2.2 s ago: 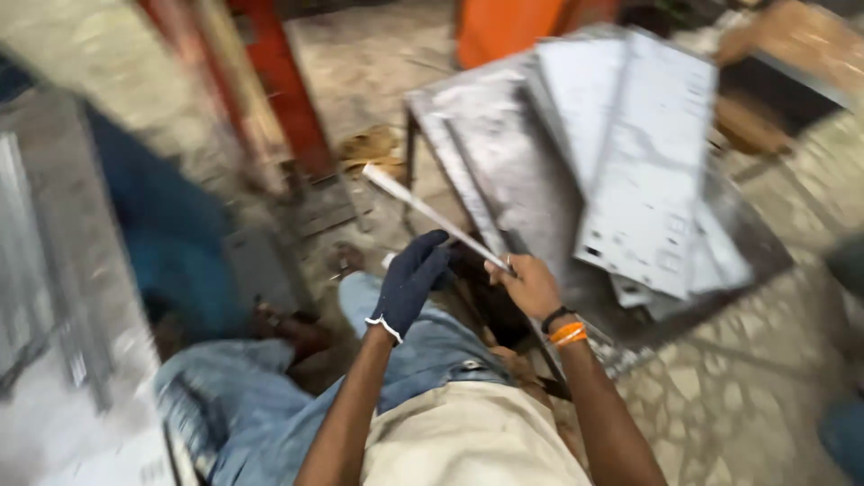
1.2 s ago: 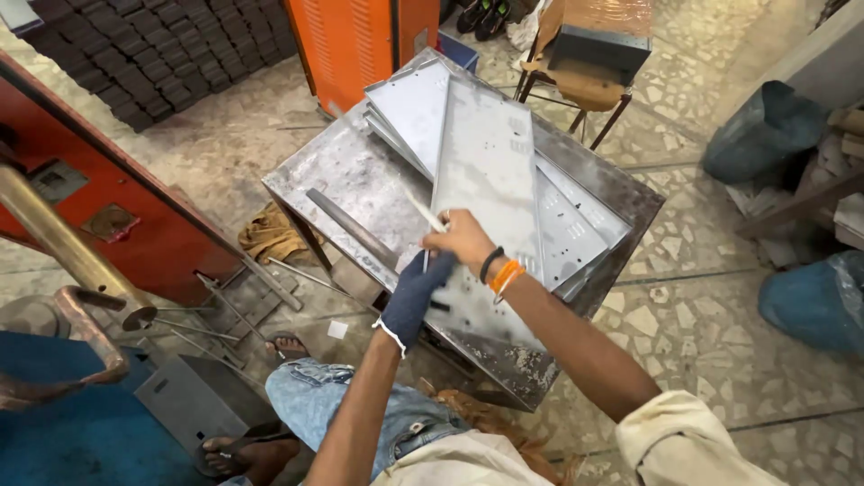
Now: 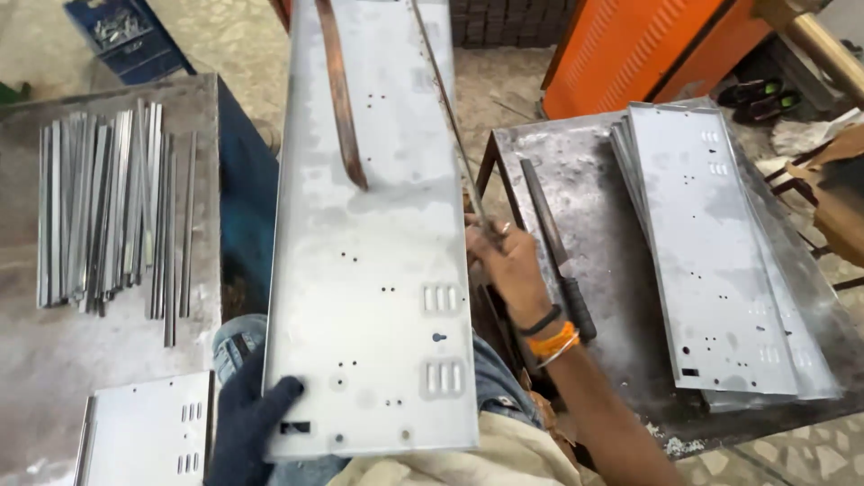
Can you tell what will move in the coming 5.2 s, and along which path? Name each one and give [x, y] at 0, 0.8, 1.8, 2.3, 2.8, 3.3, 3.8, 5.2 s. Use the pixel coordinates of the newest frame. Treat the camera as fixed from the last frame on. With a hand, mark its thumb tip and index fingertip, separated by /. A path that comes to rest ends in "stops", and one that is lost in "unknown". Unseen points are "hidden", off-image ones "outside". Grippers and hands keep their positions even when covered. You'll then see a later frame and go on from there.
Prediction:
long metal spacer bar: [456, 142] [372, 154] [412, 132] [405, 131] [381, 125] [376, 125] [368, 122] [347, 131]
stained vented metal panel: [371, 223] [335, 233] [324, 229] [317, 215] [329, 218] [362, 233] [344, 232] [317, 230]
thin metal channel strip: [188, 223] hidden [172, 258] [175, 274] [158, 247] [241, 201] [359, 137] [348, 141]
left hand: [290, 382]/[277, 341] [221, 263]/[175, 179] [182, 307]/[174, 309] [199, 350]/[202, 354] [166, 374]/[179, 359] unknown
right hand: [474, 235]/[468, 215] [394, 155]/[409, 136] [426, 141]/[446, 142] [422, 142]/[440, 139] [406, 126]/[420, 120] [385, 119]/[399, 112] [387, 116]/[401, 117] [386, 122]/[383, 111]

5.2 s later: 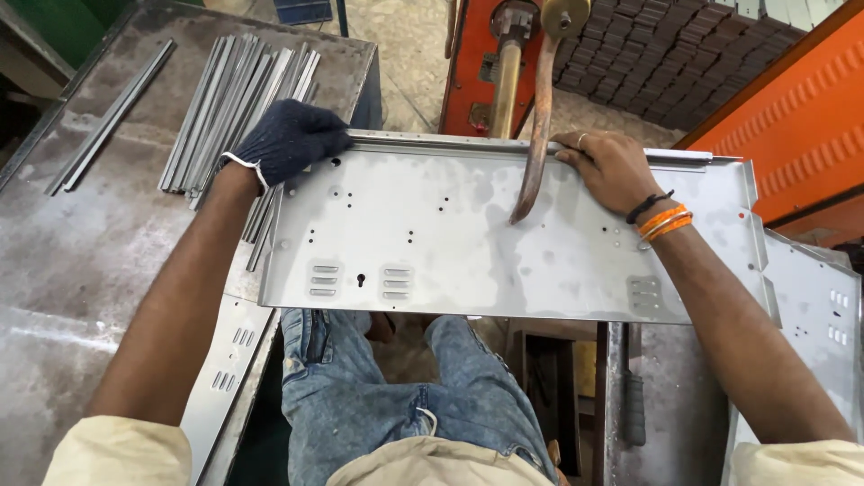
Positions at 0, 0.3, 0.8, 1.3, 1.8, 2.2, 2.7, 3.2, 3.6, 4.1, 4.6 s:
long metal spacer bar: [527, 146] [527, 141] [529, 141] [532, 146] [532, 161] [539, 193] [549, 194] [600, 209] [615, 203] [667, 219] [656, 218]
stained vented metal panel: [513, 229] [513, 227] [517, 226] [512, 235] [509, 257] [517, 284] [522, 287] [578, 304] [594, 298] [661, 312] [638, 312]
thin metal channel strip: [520, 154] [520, 149] [525, 149] [526, 154] [530, 168] [537, 201] [547, 201] [598, 218] [613, 211] [664, 227] [654, 226]
left hand: [346, 143]/[345, 133] [348, 138]/[351, 122] [351, 136]/[355, 118] [352, 141]/[362, 130] [350, 163]/[361, 143] [354, 192]/[366, 170] [363, 193]/[378, 175] [422, 198]/[427, 185] [441, 189]/[443, 180] [512, 143]/[515, 136] [497, 168]/[504, 159]
right hand: [562, 151]/[558, 140] [562, 148]/[564, 146] [563, 149]/[559, 139] [560, 151]/[569, 152] [550, 165]/[573, 178] [556, 200]/[581, 211] [566, 207]/[580, 208] [603, 223]/[632, 228] [619, 217]/[648, 227] [672, 232]/[724, 251] [655, 227]/[694, 244]

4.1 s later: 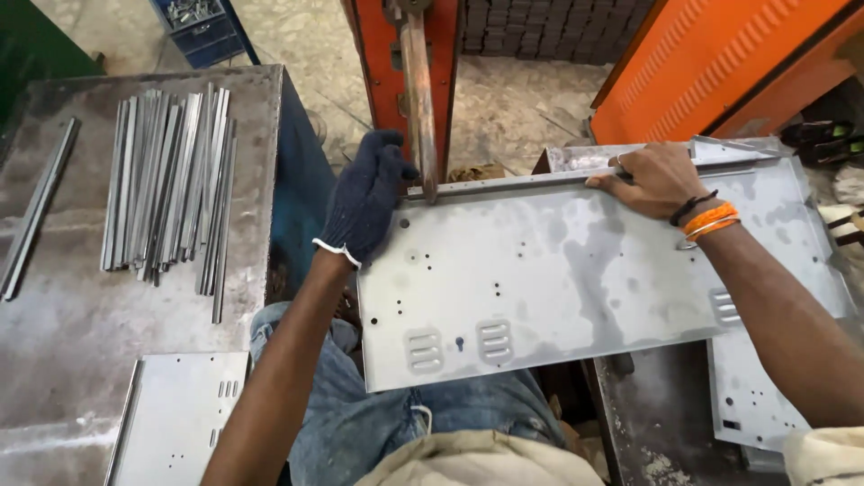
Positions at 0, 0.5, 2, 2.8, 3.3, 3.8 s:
long metal spacer bar: [574, 177] [563, 179] [339, 214] [246, 232] [310, 263] [377, 298]
stained vented metal panel: [594, 270] [567, 282] [344, 323] [241, 347] [314, 373] [367, 385]
thin metal channel strip: [574, 185] [558, 191] [340, 226] [245, 244] [310, 276] [373, 310]
left hand: [391, 148]/[397, 138] [383, 179]/[392, 165] [397, 217]/[373, 210] [311, 237]/[286, 232] [359, 266]/[335, 266] [403, 323]/[392, 294]
right hand: [589, 184]/[643, 188] [571, 184]/[614, 189] [451, 207]/[457, 200] [480, 208]/[460, 180] [495, 234]/[489, 218] [480, 288]/[478, 272]

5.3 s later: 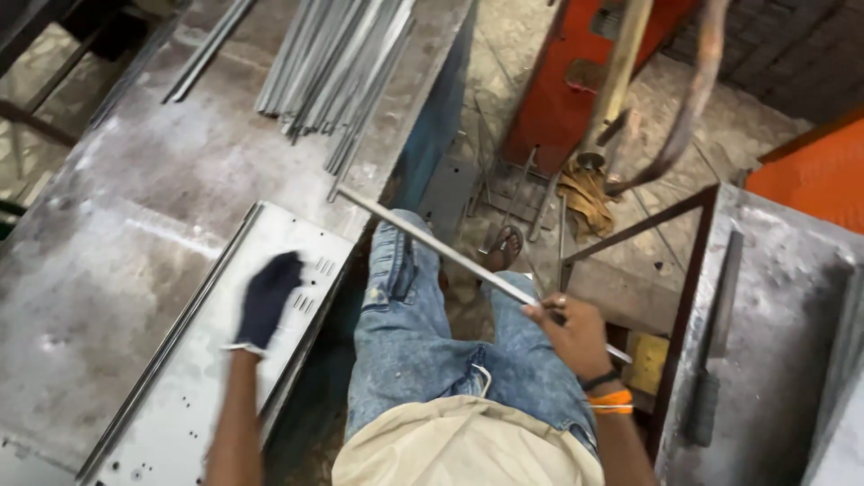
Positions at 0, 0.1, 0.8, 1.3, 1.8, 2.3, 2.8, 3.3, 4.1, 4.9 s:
long metal spacer bar: [479, 273] [476, 280] outside outside outside [805, 219] outside [674, 153] [697, 120] [698, 138]
vented metal panel: outside outside outside [839, 372] [767, 353] [629, 207] [569, 189] [615, 200] [599, 211] [591, 217]
thin metal channel strip: [371, 115] [371, 115] [371, 115] [371, 115] [371, 115] [371, 115] [371, 115] [371, 115] [371, 115] [340, 148]
left hand: [296, 273]/[295, 257] [393, 270]/[396, 257] [707, 389]/[706, 384] [804, 437]/[789, 424] [729, 343]/[757, 311] [565, 261]/[576, 219] [485, 161]/[472, 121] [516, 153]/[537, 46] outside [329, 186]/[323, 188]
right hand: [528, 311]/[540, 313] [521, 317]/[535, 319] [851, 420]/[860, 434] [820, 394]/[838, 406] outside [736, 246]/[744, 224] outside [660, 151]/[674, 148] [686, 129]/[714, 164] [696, 148]/[712, 161]

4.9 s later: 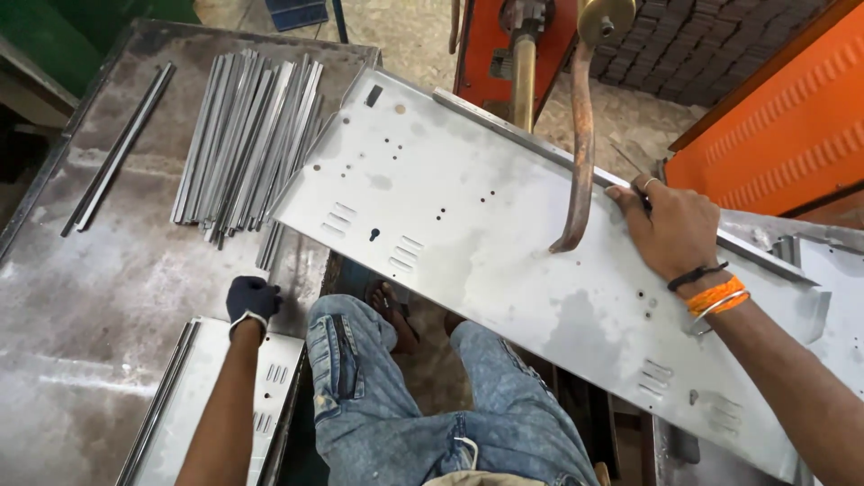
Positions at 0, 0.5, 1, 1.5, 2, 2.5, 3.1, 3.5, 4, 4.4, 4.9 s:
long metal spacer bar: [614, 181] [592, 165] [570, 158] [591, 159] [595, 160] [565, 162] [556, 161] [555, 160] [562, 159] [560, 164] [569, 200]
vented metal panel: [540, 263] [554, 257] [546, 259] [550, 268] [565, 259] [552, 261] [547, 254] [547, 256] [550, 259] [542, 263] [544, 305]
thin metal channel strip: [277, 243] [295, 173] [413, 175] [597, 179] [602, 175] [565, 176] [554, 173] [553, 172] [562, 172] [560, 177] [573, 213]
left hand: [274, 285]/[267, 288] [242, 297]/[254, 296] unknown
right hand: [615, 191]/[632, 197] [597, 174]/[614, 176] [573, 163]/[597, 163] [581, 151]/[587, 156] [588, 169]/[592, 157] [589, 163]/[593, 159] [574, 164]/[603, 170] [562, 166]/[598, 175] [568, 163]/[590, 174] [582, 166]/[598, 168] [586, 205]/[612, 214]

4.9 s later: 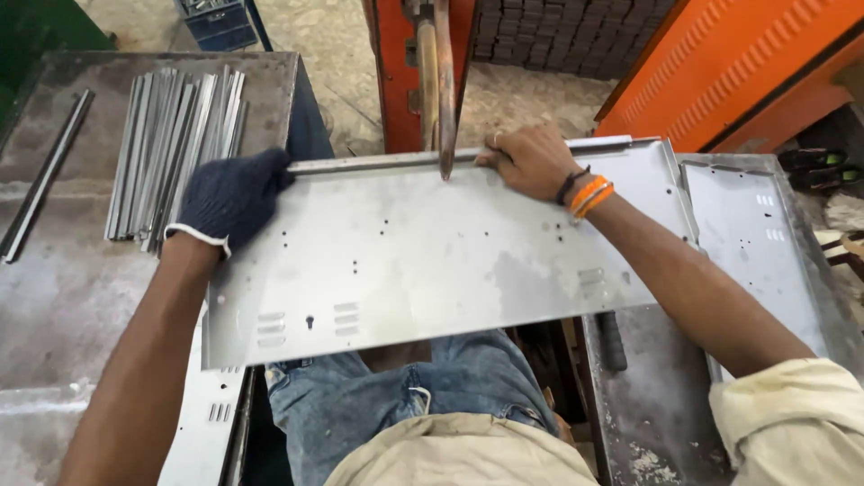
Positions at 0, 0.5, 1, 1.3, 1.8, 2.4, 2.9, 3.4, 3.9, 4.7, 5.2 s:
long metal spacer bar: [462, 155] [473, 179] [521, 170] [537, 167] [576, 167] [596, 169] [498, 171] [413, 178] [379, 185] [315, 183] [292, 196]
vented metal panel: [456, 252] [465, 277] [526, 266] [542, 262] [583, 258] [618, 253] [482, 267] [403, 274] [360, 284] [300, 284] [281, 299]
thin metal channel strip: [462, 163] [473, 187] [521, 178] [537, 176] [575, 174] [595, 177] [497, 177] [414, 184] [378, 191] [314, 191] [291, 204]
left hand: [276, 186]/[282, 168] [298, 206]/[295, 191] [355, 187]/[345, 182] [370, 187]/[362, 181] [409, 170]/[410, 148] [417, 148]/[420, 114] [327, 190]/[317, 181] [397, 199]/[392, 167] [412, 191]/[391, 187] [358, 192]/[338, 190] [328, 203]/[308, 200]
right hand: [479, 158]/[505, 165] [490, 184]/[518, 191] [533, 176]/[564, 172] [546, 178]/[591, 180] [580, 178]/[620, 178] [609, 175]/[651, 178] [530, 177]/[542, 164] [481, 188]/[510, 192] [482, 190]/[494, 181] [490, 188]/[494, 172] [508, 195]/[492, 186]

